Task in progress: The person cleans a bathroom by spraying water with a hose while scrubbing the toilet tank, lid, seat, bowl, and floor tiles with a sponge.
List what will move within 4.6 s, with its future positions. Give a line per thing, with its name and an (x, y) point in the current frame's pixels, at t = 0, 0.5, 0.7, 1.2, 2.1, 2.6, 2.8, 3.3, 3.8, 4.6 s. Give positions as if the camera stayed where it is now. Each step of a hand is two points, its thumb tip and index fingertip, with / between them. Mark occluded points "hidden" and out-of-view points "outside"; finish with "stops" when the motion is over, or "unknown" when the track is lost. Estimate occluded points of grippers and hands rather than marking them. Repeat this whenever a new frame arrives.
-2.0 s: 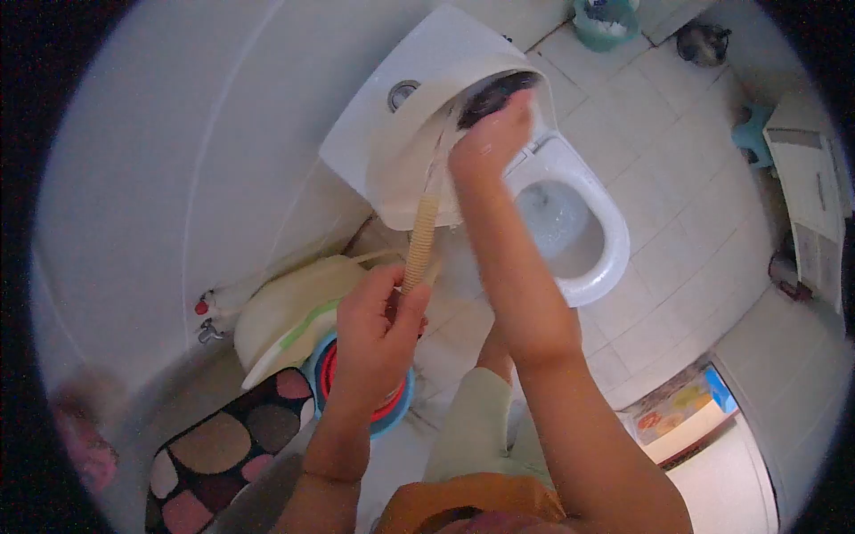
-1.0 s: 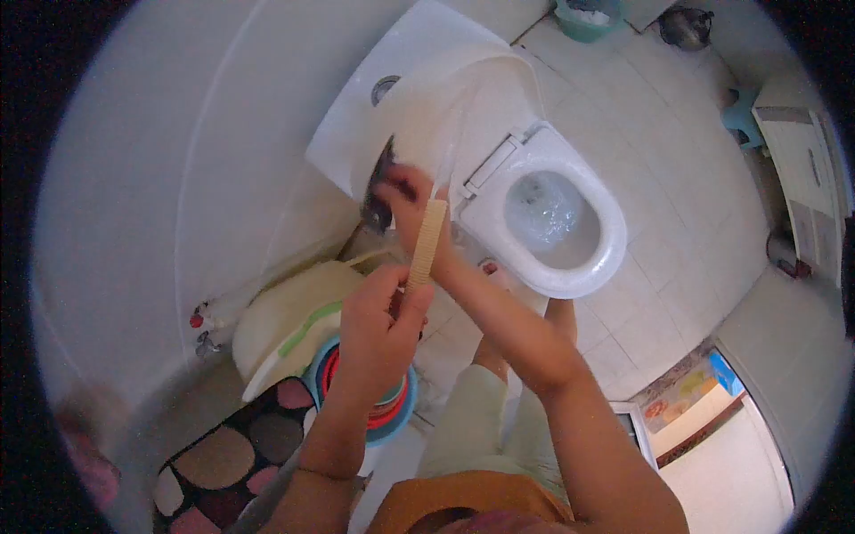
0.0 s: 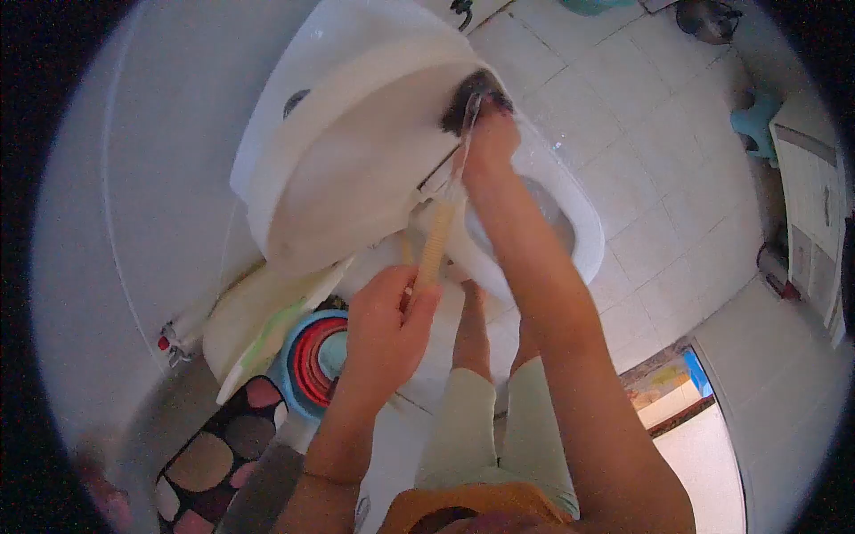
beige ribbed water hose: (433, 254) (404, 264) (369, 290) (365, 316) (387, 292) (363, 292) (360, 295) (404, 292) (439, 289) (537, 297)
dark steel wool scrubber: (474, 101) (485, 95) (390, 117) (366, 221) (431, 131) (315, 228) (389, 98) (484, 148) (459, 172) (583, 226)
left hand: (432, 289)/(423, 282) (403, 301)/(395, 295) (375, 332)/(367, 325) (367, 346)/(361, 343) (385, 322)/(379, 318) (364, 325)/(357, 319) (361, 328)/(355, 321) (401, 323)/(393, 320) (436, 314)/(426, 310) (530, 318)/(518, 316)
right hand: (475, 102)/(478, 102) (491, 84)/(493, 81) (364, 136)/(384, 118) (376, 241)/(371, 222) (416, 146)/(437, 133) (326, 217)/(342, 192) (353, 131)/(391, 101) (465, 160)/(483, 138) (442, 194)/(433, 176) (569, 246)/(560, 228)

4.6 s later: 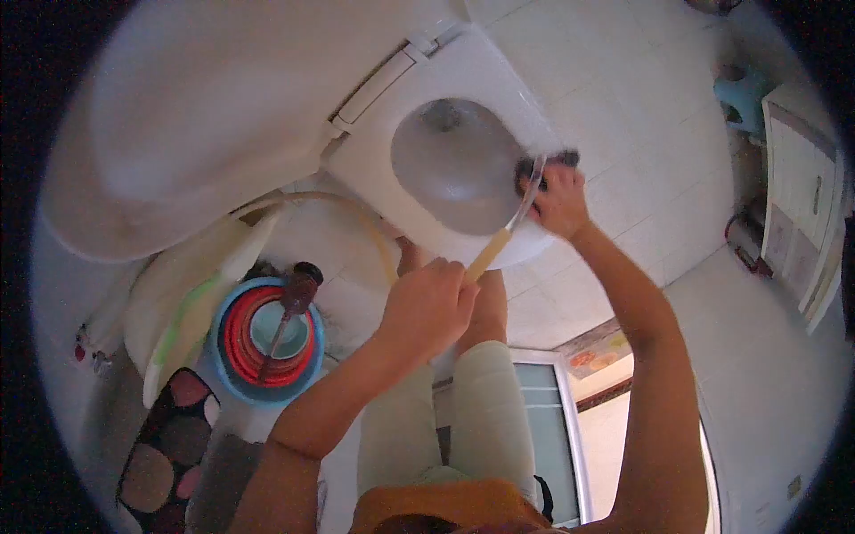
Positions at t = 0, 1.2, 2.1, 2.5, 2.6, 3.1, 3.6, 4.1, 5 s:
beige ribbed water hose: (482, 260) (363, 320) (288, 318) (357, 309) (375, 313) (403, 403) (245, 469) (149, 419) (88, 365)
dark steel wool scrubber: (544, 171) (445, 236) (333, 70) (450, 237) (489, 236) (547, 299) hidden hidden (126, 161)
white toilet seat: (452, 158) (452, 158) (452, 158) (452, 158) (452, 158) (456, 191) (227, 11) (222, 34) (255, 2)
left hand: (473, 289)/(456, 285) (357, 343)/(349, 342) (292, 341)/(288, 339) (351, 331)/(345, 327) (367, 334)/(360, 331) (397, 433)/(384, 426) (275, 508)/(267, 480) (169, 459)/(170, 436) (107, 410)/(107, 385)
right hand: (525, 195)/(514, 172) (436, 260)/(421, 251) (325, 77)/(355, 69) (448, 249)/(443, 230) (489, 255)/(477, 235) (561, 322)/(527, 307) unknown

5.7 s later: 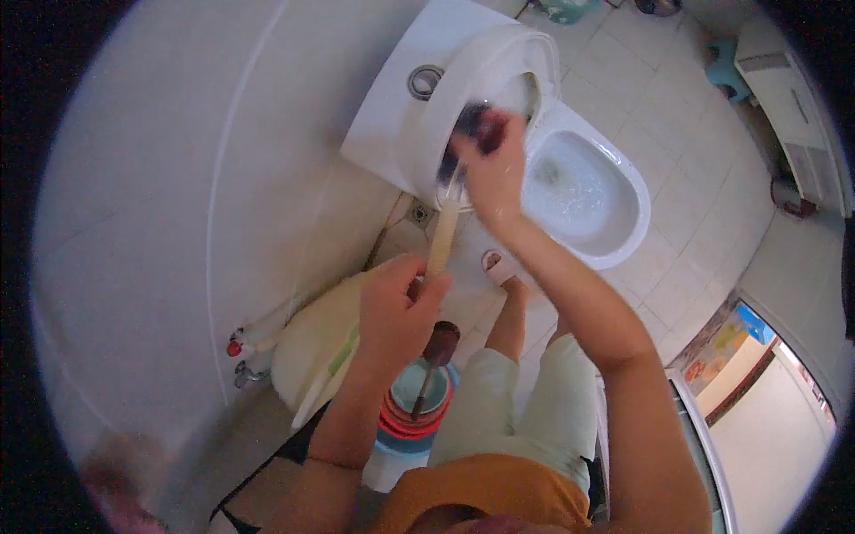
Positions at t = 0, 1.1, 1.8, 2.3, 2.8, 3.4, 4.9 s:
beige ribbed water hose: (440, 250) (435, 234) (451, 226) (488, 189) (529, 155) (540, 134) (542, 190)
dark steel wool scrubber: (468, 136) (464, 173) (511, 76) (518, 74) (540, 67) (544, 95) (516, 168)
left hand: (445, 275)/(435, 278) (439, 260)/(432, 263) (453, 252)/(444, 250) (497, 213)/(488, 222) (541, 178)/(528, 187) (553, 148)/(545, 165) (549, 203)/(542, 211)
right hand: (463, 127)/(483, 120) (451, 185)/(461, 162) (504, 79)/(516, 70) (510, 86)/(525, 77) (542, 66)/(551, 70) (545, 81)/(551, 89) (521, 148)/(515, 151)

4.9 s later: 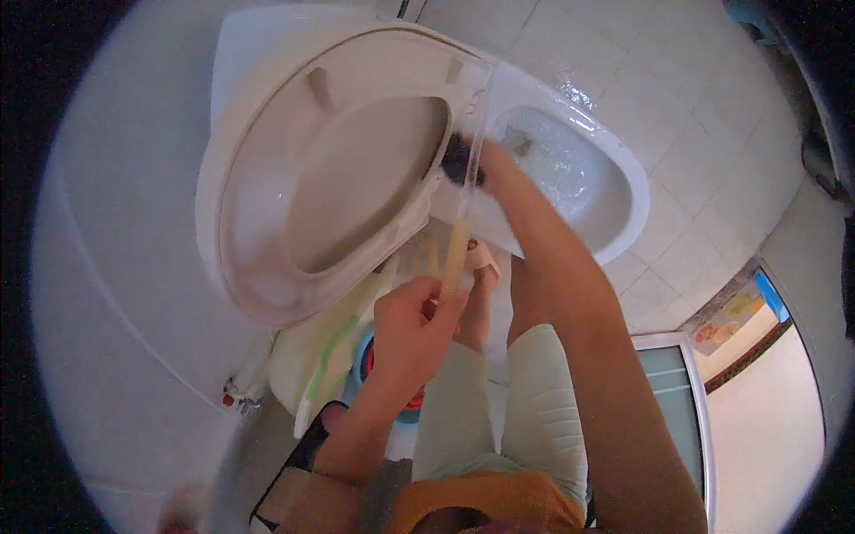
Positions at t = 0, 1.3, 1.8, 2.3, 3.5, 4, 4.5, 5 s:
beige ribbed water hose: (454, 264) (419, 322) (403, 357) (386, 394) (451, 327) (459, 294) (469, 290) (468, 294)
dark steel wool scrubber: (461, 159) (425, 209) (436, 216) (375, 286) (474, 174) (481, 149) (482, 171) (476, 185)
left hand: (461, 291)/(455, 298) (421, 344)/(415, 341) (406, 381)/(402, 377) (391, 419)/(390, 413) (449, 350)/(442, 350) (455, 317)/(449, 319) (467, 315)/(461, 318) (468, 319)/(459, 323)
right hand: (464, 131)/(457, 135) (432, 205)/(433, 191) (435, 206)/(438, 194) (365, 275)/(368, 257) (456, 188)/(466, 167) (469, 159)/(479, 136) (470, 170)/(479, 148) (470, 182)/(477, 167)

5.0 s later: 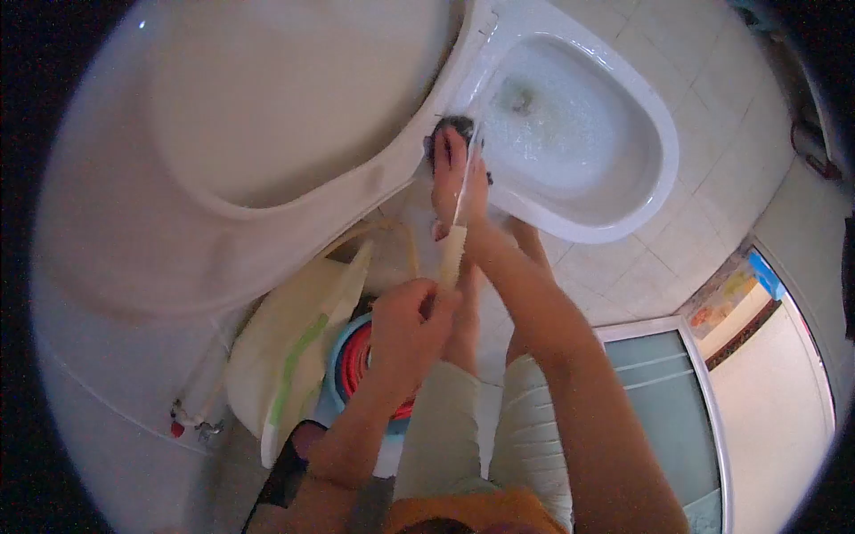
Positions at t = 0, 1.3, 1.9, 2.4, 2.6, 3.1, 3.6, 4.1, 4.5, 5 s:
beige ribbed water hose: (450, 262) (472, 320) (609, 298) (645, 248) (630, 225) (601, 197) (568, 199) (616, 261) (578, 285) (521, 285)
dark steel wool scrubber: (454, 140) (528, 212) (635, 209) (655, 163) (610, 63) (578, 32) (521, 15) (614, 57) (542, 190) (502, 176)
left hand: (453, 293)/(442, 300) (472, 344)/(457, 342) (607, 316)/(588, 314) (644, 272)/(622, 269) (631, 254)/(609, 256) (604, 227)/(583, 233) (575, 232)/(558, 238) (616, 282)/(596, 285) (575, 303)/(557, 308) (522, 309)/(504, 312)
right hand: (447, 135)/(454, 121) (504, 223)/(509, 209) (625, 192)/(659, 193) (646, 148)/(667, 137) (596, 74)/(612, 47) (573, 29)/(583, 21) (525, 28)/outside (629, 95)/(604, 72) (548, 201)/(552, 188) (504, 189)/(510, 158)

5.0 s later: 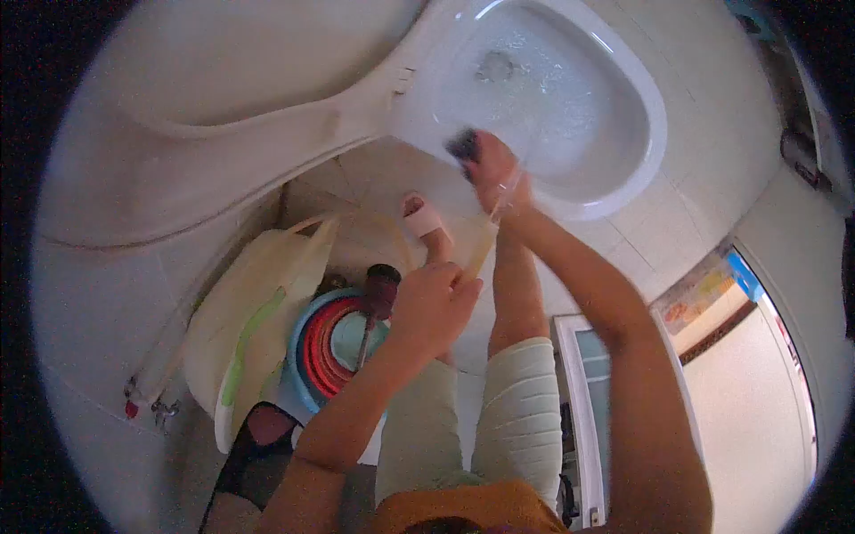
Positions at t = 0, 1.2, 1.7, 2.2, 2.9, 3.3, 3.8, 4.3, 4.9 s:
beige ribbed water hose: (477, 259) (424, 229) (472, 253) (601, 211) (622, 128) (611, 143) (554, 150) (511, 180) (482, 212)
dark steel wool scrubber: (466, 150) (440, 93) (523, 181) (609, 167) (557, 15) (536, 8) outside (479, 57) (475, 107)
left hand: (477, 284)/(459, 288) (425, 262)/(417, 264) (468, 274)/(454, 285) (602, 220)/(586, 223) (631, 141)/(622, 149) (618, 157)/(606, 164) (568, 171)/(559, 175) (521, 195)/(515, 201) (488, 229)/(485, 237)
right hand: (468, 163)/(476, 132) (440, 77)/(462, 69) (526, 193)/(527, 170) (604, 183)/(600, 159) (569, 51)/(555, 38) (561, 35)/(534, 26) (493, 15)/outside (476, 73)/(478, 52) (492, 130)/(484, 104)

